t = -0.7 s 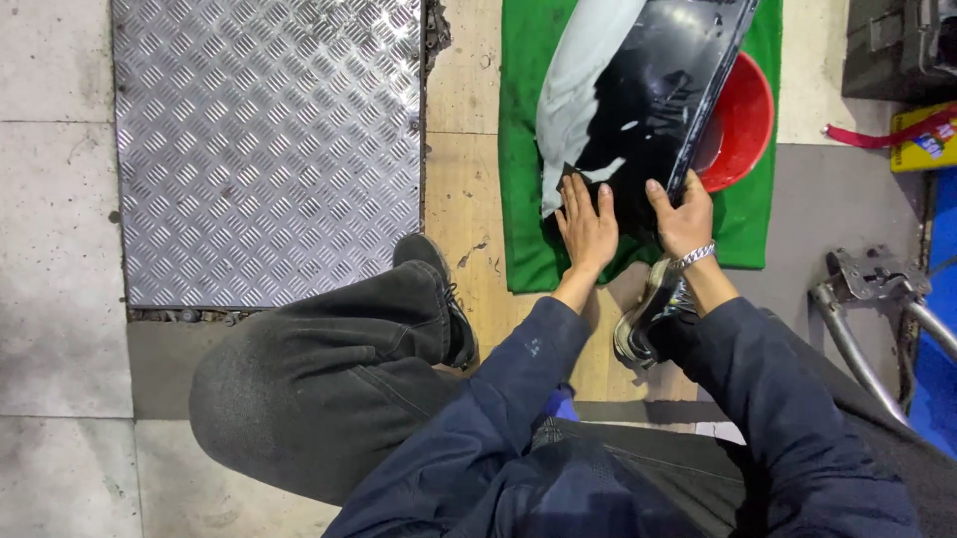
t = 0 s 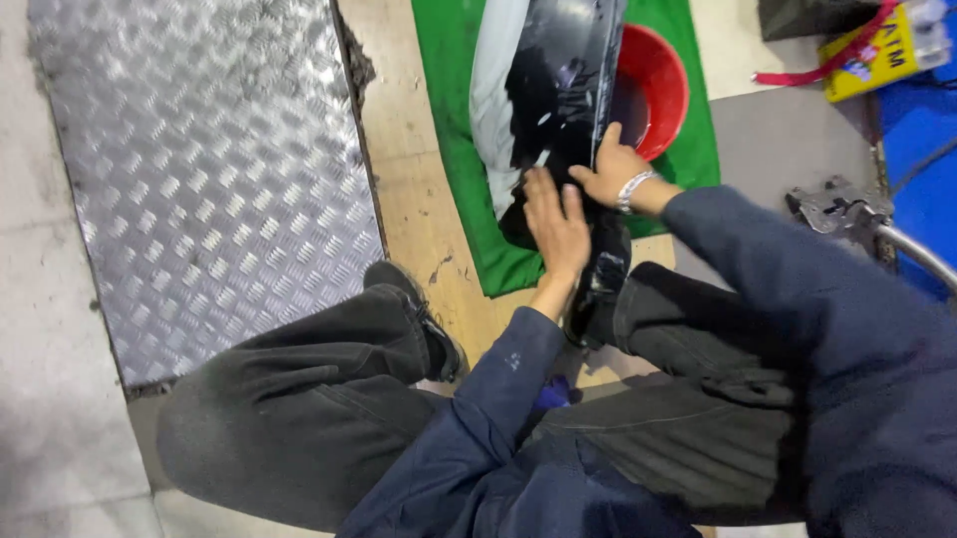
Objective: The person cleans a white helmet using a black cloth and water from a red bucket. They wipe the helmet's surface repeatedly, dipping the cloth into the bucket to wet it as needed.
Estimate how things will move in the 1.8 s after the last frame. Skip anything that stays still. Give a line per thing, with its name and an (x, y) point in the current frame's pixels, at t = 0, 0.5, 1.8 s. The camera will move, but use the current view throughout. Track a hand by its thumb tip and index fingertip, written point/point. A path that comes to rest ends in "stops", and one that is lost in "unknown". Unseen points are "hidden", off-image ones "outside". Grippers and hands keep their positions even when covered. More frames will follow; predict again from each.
black and white helmet-like shell: (546, 97) (556, 122) (577, 128)
small black cloth: (535, 175) (555, 163) (577, 169)
left hand: (571, 190)/(541, 168) (585, 198)/(559, 167) (610, 190)/(584, 168)
right hand: (574, 173)/(619, 130) (589, 186)/(625, 154) (622, 171)/(656, 162)

